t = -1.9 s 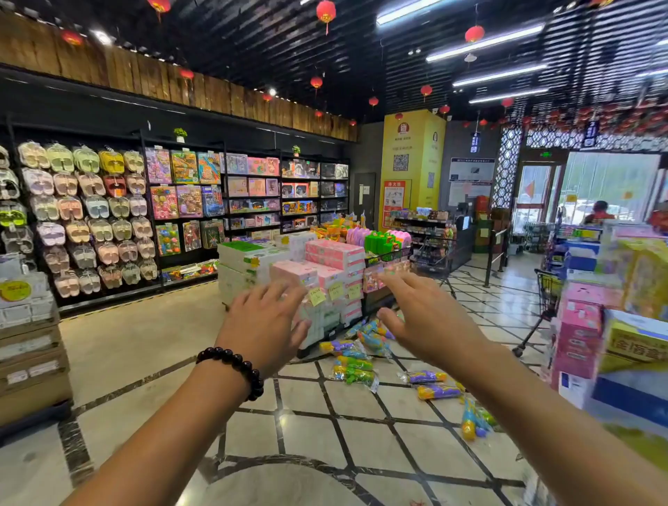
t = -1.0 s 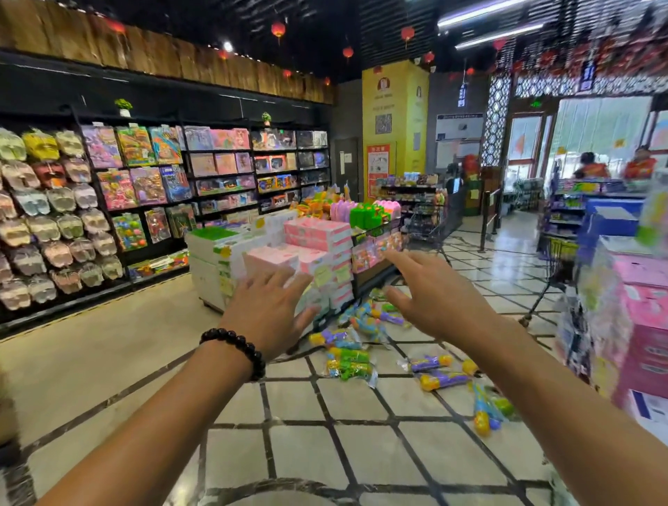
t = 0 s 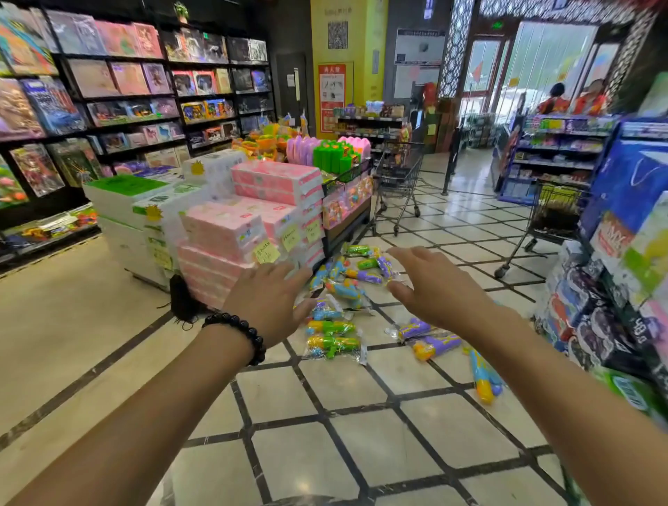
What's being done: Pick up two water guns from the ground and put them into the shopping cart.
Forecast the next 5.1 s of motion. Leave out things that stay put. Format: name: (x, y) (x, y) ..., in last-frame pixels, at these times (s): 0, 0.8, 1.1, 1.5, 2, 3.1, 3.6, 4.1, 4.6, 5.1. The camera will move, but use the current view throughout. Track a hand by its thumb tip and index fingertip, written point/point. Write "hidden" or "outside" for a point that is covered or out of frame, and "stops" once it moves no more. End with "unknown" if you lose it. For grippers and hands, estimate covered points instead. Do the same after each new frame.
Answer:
left hand: (316, 299)/(311, 272) (316, 217)/(314, 207) (312, 211)/(312, 204) (308, 194)/(309, 187) (314, 194)/(315, 190) (306, 240)/(308, 238) (310, 261)/(312, 260) (310, 295)/(311, 292) (313, 305)/(313, 297) (315, 314)/(316, 298)
right hand: (393, 281)/(392, 247) (354, 211)/(356, 196) (350, 206)/(351, 195) (339, 192)/(342, 184) (341, 194)/(342, 188) (329, 247)/(333, 245) (331, 272)/(333, 270) (330, 311)/(332, 309) (330, 338)/(330, 332) (334, 348)/(328, 337)

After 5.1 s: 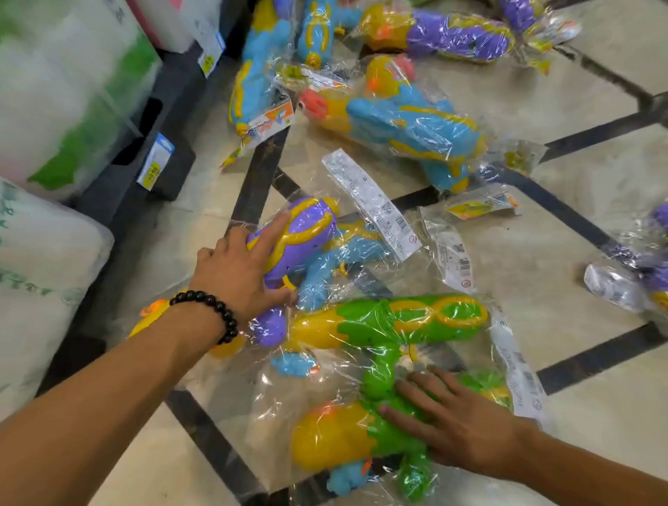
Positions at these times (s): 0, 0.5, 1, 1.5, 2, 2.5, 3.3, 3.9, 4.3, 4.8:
purple and yellow water gun: (266, 266) (266, 313) (251, 289) (130, 306) hidden hidden hidden hidden hidden hidden
green and yellow water gun: (400, 423) (406, 428) (442, 414) hidden hidden hidden hidden hidden hidden hidden
left hand: (298, 296)/(283, 209) (306, 314)/(277, 228) (303, 274)/(262, 188) unknown
right hand: (431, 455)/(388, 394) (442, 464)/(372, 409) (478, 481)/(442, 372) unknown

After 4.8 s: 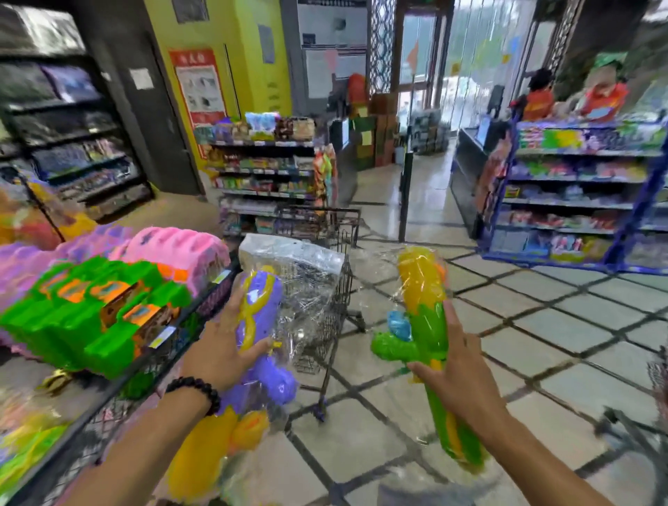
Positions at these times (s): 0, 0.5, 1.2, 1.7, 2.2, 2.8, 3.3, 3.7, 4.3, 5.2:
purple and yellow water gun: (240, 373) (251, 290) (265, 275) (282, 308) (281, 327) (280, 327) (280, 327) (280, 327) hidden hidden
green and yellow water gun: (436, 349) (370, 245) (308, 234) (307, 274) (304, 305) (304, 313) (304, 313) hidden hidden hidden
left hand: (274, 342)/(243, 284) (279, 259)/(251, 220) (275, 247)/(262, 233) (286, 284)/(277, 269) (285, 305)/(278, 293) (283, 289)/(280, 279) (260, 229)/(254, 222) (218, 240)/(200, 235) outside outside
right hand: (405, 361)/(450, 297) (352, 259)/(377, 216) (298, 241)/(315, 219) (299, 281)/(316, 261) (296, 309)/(313, 292) (288, 285)/(293, 277) (272, 229)/(266, 221) (234, 231)/(220, 223) (219, 444)/(169, 462) outside

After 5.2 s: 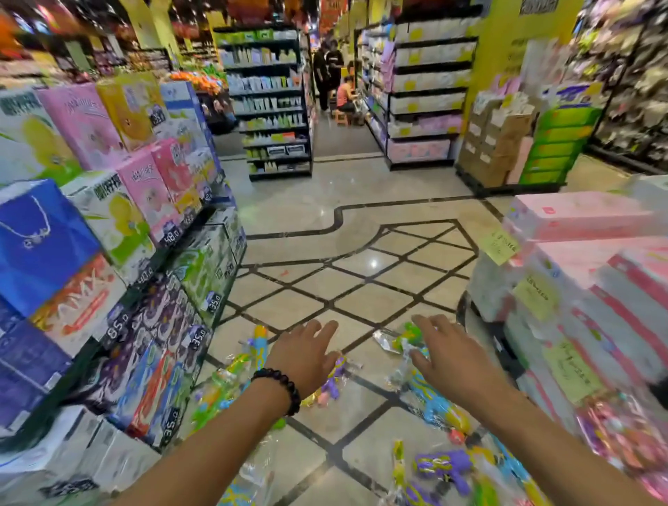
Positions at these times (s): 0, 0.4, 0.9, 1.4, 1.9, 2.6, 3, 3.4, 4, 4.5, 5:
purple and yellow water gun: (447, 462) (447, 462) (447, 462) (447, 462) (447, 462) (457, 459) (444, 421) (448, 368) (631, 297) outside hidden
purple and yellow water gun: (420, 495) (420, 495) (420, 495) (420, 495) (420, 495) outside (462, 502) (505, 466) outside outside hidden
left hand: (336, 351)/(333, 323) (400, 361)/(401, 337) (443, 382)/(450, 363) (450, 408)/(458, 391) (440, 462)/(449, 450) (435, 474)/(450, 454) (426, 447)/(435, 423) (437, 406)/(442, 374) (591, 353)/(612, 301) outside unknown
right hand: (412, 349)/(414, 317) (474, 377)/(477, 350) (492, 411)/(501, 393) (491, 457)/(502, 441) outside/(456, 496) outside/(434, 492) outside/(453, 485) (493, 485)/(505, 444) outside unknown

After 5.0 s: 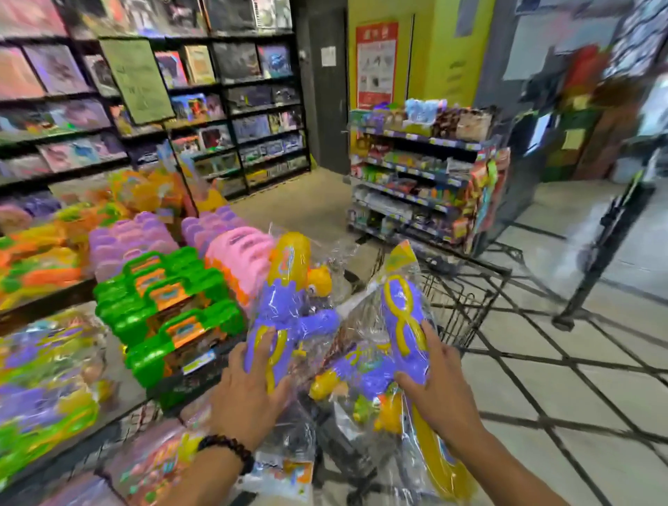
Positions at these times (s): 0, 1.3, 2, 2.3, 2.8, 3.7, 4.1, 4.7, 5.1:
purple and yellow water gun: (280, 311) (363, 297) (370, 333) (369, 339) (369, 346) (360, 338) (360, 338) hidden hidden
purple and yellow water gun: (415, 373) (401, 329) (405, 372) (405, 380) (402, 396) (388, 341) (388, 341) hidden hidden
left hand: (293, 382)/(271, 331) (356, 327)/(355, 304) (363, 360)/(363, 340) (363, 367)/(363, 346) (363, 374)/(362, 348) (366, 283)/(367, 266) (316, 265)/(307, 249) outside unknown
right hand: (396, 374)/(426, 319) (394, 331)/(425, 324) (398, 368)/(424, 364) (397, 375)/(424, 372) (397, 392)/(410, 386) (378, 278)/(388, 260) (341, 271)/(341, 250) (179, 424)/(152, 394) outside

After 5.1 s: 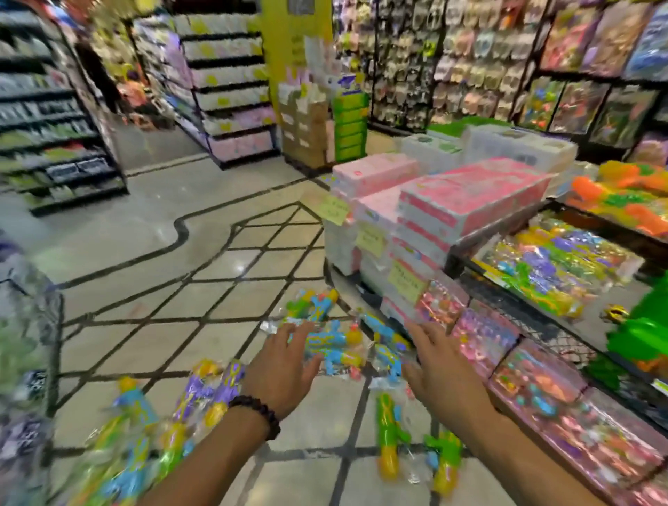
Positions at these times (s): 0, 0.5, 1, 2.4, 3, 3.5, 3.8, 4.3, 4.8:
blue and yellow water gun: (334, 339) (334, 339) (334, 339) (334, 339) (334, 339) (334, 339) (335, 336) (326, 323) (325, 266)
blue and yellow water gun: (336, 358) (336, 358) (336, 358) (336, 358) (336, 358) (336, 358) (335, 358) (338, 356) (341, 295)
left hand: (316, 357)/(306, 327) (149, 374)/(140, 354) (227, 295)/(221, 277) (308, 247)/(316, 239) (313, 310)/(319, 302) (319, 340)/(326, 328) (318, 346)/(326, 328) (313, 330)/(318, 316) (314, 276)/(315, 264)
right hand: (398, 362)/(403, 323) (252, 339)/(254, 306) (310, 289)/(312, 264) (341, 260)/(350, 249) (334, 322)/(339, 315) (340, 352)/(342, 342) (337, 361)/(336, 345) (338, 362)/(341, 346) (337, 303)/(346, 287)

